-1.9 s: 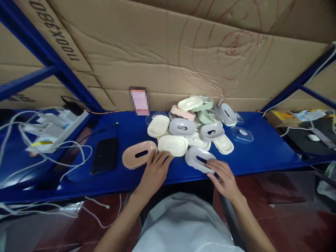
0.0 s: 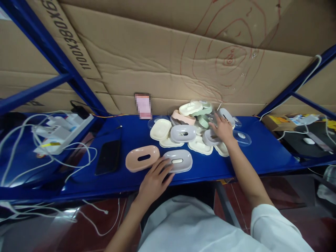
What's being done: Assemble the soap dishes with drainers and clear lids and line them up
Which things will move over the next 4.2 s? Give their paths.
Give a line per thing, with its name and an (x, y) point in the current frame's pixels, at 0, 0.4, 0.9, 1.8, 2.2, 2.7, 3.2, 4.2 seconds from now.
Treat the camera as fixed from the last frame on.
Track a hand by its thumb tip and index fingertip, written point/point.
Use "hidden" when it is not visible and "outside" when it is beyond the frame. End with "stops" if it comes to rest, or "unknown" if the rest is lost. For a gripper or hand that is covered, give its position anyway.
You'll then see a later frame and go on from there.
lavender soap drainer: (177, 161) (178, 159) (179, 161) (178, 165) (153, 156) (134, 135) (137, 139) (137, 139)
pink soap drainer: (142, 158) (142, 158) (142, 158) (142, 158) (142, 158) (164, 159) (191, 151) (177, 161)
clear plastic lid: (215, 119) (216, 120) (199, 151) (180, 161) (153, 153) (134, 133) (137, 136) (137, 136)
cream soap dish base: (161, 130) (161, 130) (161, 130) (161, 130) (161, 130) (161, 130) (160, 135) (177, 172)
left hand: (172, 173)/(175, 166) (172, 172)/(175, 165) (171, 173)/(171, 161) (172, 175)/(173, 160) (152, 167)/(140, 157) (138, 145)/(123, 136) (158, 148)/(160, 145) (168, 174)/(170, 168)
right hand: (211, 121)/(215, 114) (210, 123)/(216, 120) (207, 163)/(203, 151) (187, 177)/(182, 163) (184, 166)/(185, 149) (173, 170)/(167, 166) (197, 164)/(193, 156) (185, 173)/(178, 167)

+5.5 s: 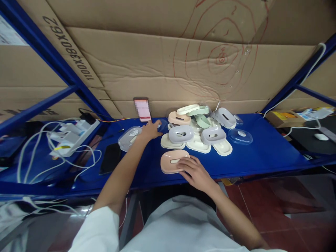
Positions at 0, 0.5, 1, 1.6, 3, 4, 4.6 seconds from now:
pink soap drainer: (174, 161) (175, 161) (174, 160) (174, 161) (132, 152) (128, 154) (128, 154)
lavender soap drainer: (181, 134) (181, 134) (181, 134) (181, 134) (179, 133) (170, 156) (170, 158)
clear plastic lid: (160, 125) (168, 155) (174, 157) (173, 158) (131, 149) (127, 151) (127, 151)
cream soap dish base: (172, 142) (172, 142) (172, 142) (172, 142) (172, 142) (171, 166) (173, 167)
left hand: (162, 133)/(160, 124) (165, 160)/(169, 147) (172, 171)/(174, 155) (173, 171)/(177, 155) (142, 157)/(130, 147) (166, 168)/(169, 162) (167, 169)/(166, 166)
right hand: (181, 172)/(176, 169) (180, 174)/(183, 151) (181, 172)/(178, 157) (183, 171)/(180, 160) (188, 147)/(183, 137) (176, 169)/(169, 163) (182, 160)/(175, 154)

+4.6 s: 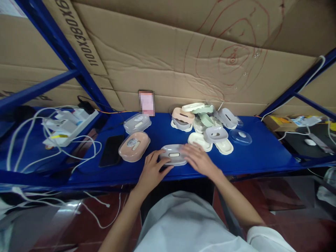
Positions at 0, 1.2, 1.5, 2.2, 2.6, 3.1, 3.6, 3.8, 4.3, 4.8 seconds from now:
lavender soap drainer: (174, 154) (174, 154) (175, 154) (171, 152) (169, 149) (169, 150) (159, 129) (157, 124) stops
lavender soap drainer: (182, 124) (182, 124) (182, 124) (182, 124) (182, 124) (182, 124) (182, 124) (182, 124) (181, 129) (178, 152)
lavender soap drainer: (216, 134) (216, 134) (216, 134) (216, 134) (216, 134) (214, 134) (215, 134) (215, 135) (217, 136) (224, 138)
clear plastic lid: hidden (174, 151) (175, 151) (171, 149) (168, 146) (169, 147) (158, 127) (157, 121) stops
left hand: (171, 165)/(170, 161) (170, 164)/(163, 148) (170, 164)/(164, 146) (168, 161)/(161, 149) (168, 159)/(162, 149) (168, 160)/(163, 150) (166, 138)/(159, 130) (172, 133)/(168, 121) (185, 140)/(185, 138) (172, 165)/(174, 156)
right hand: (187, 157)/(180, 150) (183, 162)/(177, 155) (181, 162)/(170, 158) (205, 153)/(197, 145) (239, 146)/(241, 138) (222, 148)/(221, 138) (221, 148)/(221, 138) (221, 147)/(221, 139) (222, 148)/(222, 141) (224, 149)/(225, 145)

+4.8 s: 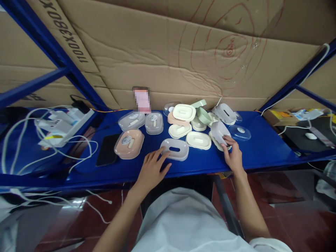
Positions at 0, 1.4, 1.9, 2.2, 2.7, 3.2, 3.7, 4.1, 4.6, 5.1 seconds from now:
lavender soap drainer: (175, 149) (180, 154) stops
clear plastic lid: (240, 132) (240, 132) (241, 133) (247, 143) (180, 154) stops
cream soap dish base: (198, 140) (181, 164) (181, 164) (181, 165) hidden hidden hidden hidden hidden hidden
left hand: (169, 163)/(170, 154) (176, 166)/(178, 162) (175, 166)/(179, 162) (174, 166)/(176, 163) (176, 168)/(172, 148) (177, 169)/(173, 150) (174, 171)/(171, 153) (175, 171)/(173, 152) (174, 171)/(172, 152) (170, 168)/(174, 154)
right hand: (222, 146)/(223, 141) (191, 163)/(186, 156) (238, 140)/(243, 134) (246, 148)/(254, 141) (189, 166)/(185, 154) (187, 165)/(180, 156) (186, 166)/(180, 153) (187, 166)/(182, 150) stops

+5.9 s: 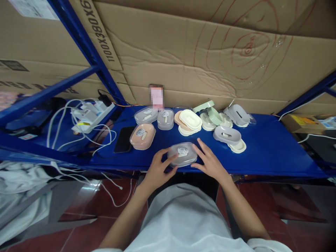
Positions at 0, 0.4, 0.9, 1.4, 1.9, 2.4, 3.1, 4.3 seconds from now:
lavender soap drainer: (182, 155) (161, 142) (161, 140) stops
pink soap drainer: (181, 122) (181, 122) (181, 122) (181, 122) (181, 122) (190, 126) (186, 152) (183, 154)
clear plastic lid: (182, 152) (160, 139) (161, 137) stops
clear plastic lid: hidden hidden hidden hidden (181, 112) (181, 112) (181, 112) (197, 127)
cream soap dish base: (187, 132) (187, 132) (187, 132) (187, 135) (186, 155) (187, 157) (185, 163) (188, 164)
left hand: (175, 165)/(178, 155) (165, 152)/(161, 145) (171, 156)/(175, 146) (188, 144)/(191, 136) (180, 166)/(180, 163) (177, 166)/(180, 162) (178, 163)/(183, 157) (179, 164)/(181, 160)
right hand: (192, 164)/(192, 145) (194, 158)/(192, 145) (191, 143)/(186, 135) (196, 137)/(192, 130) (191, 136)/(193, 127) (195, 130)/(193, 128) (189, 167)/(184, 158) (207, 121)/(202, 122)

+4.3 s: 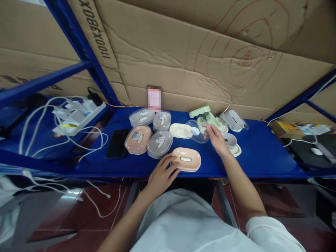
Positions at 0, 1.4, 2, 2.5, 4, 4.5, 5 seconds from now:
pink soap drainer: (186, 160) (185, 161) (185, 161) (184, 153) (141, 113) stops
lavender soap drainer: (229, 140) (229, 140) (229, 140) (229, 140) (223, 138) (221, 143) (225, 145)
clear plastic lid: (197, 131) (185, 157) (184, 157) (183, 150) (140, 110) stops
cream soap dish base: (181, 130) (181, 130) (181, 130) (181, 130) (181, 130) (181, 130) (191, 148)
cream soap dish base: (235, 150) (235, 150) (235, 150) (235, 150) (235, 150) (211, 147) (214, 141)
left hand: (178, 169)/(180, 165) (176, 170)/(177, 157) (177, 171)/(176, 156) (175, 165)/(173, 153) (183, 166)/(188, 158) (187, 153)/(191, 142) (189, 160)/(196, 157)
right hand: (206, 126)/(200, 126) (191, 174)/(183, 165) (190, 174)/(183, 165) (198, 172)/(202, 149) (213, 143)/(213, 135) (216, 149)/(216, 140) (217, 152)/(217, 143)

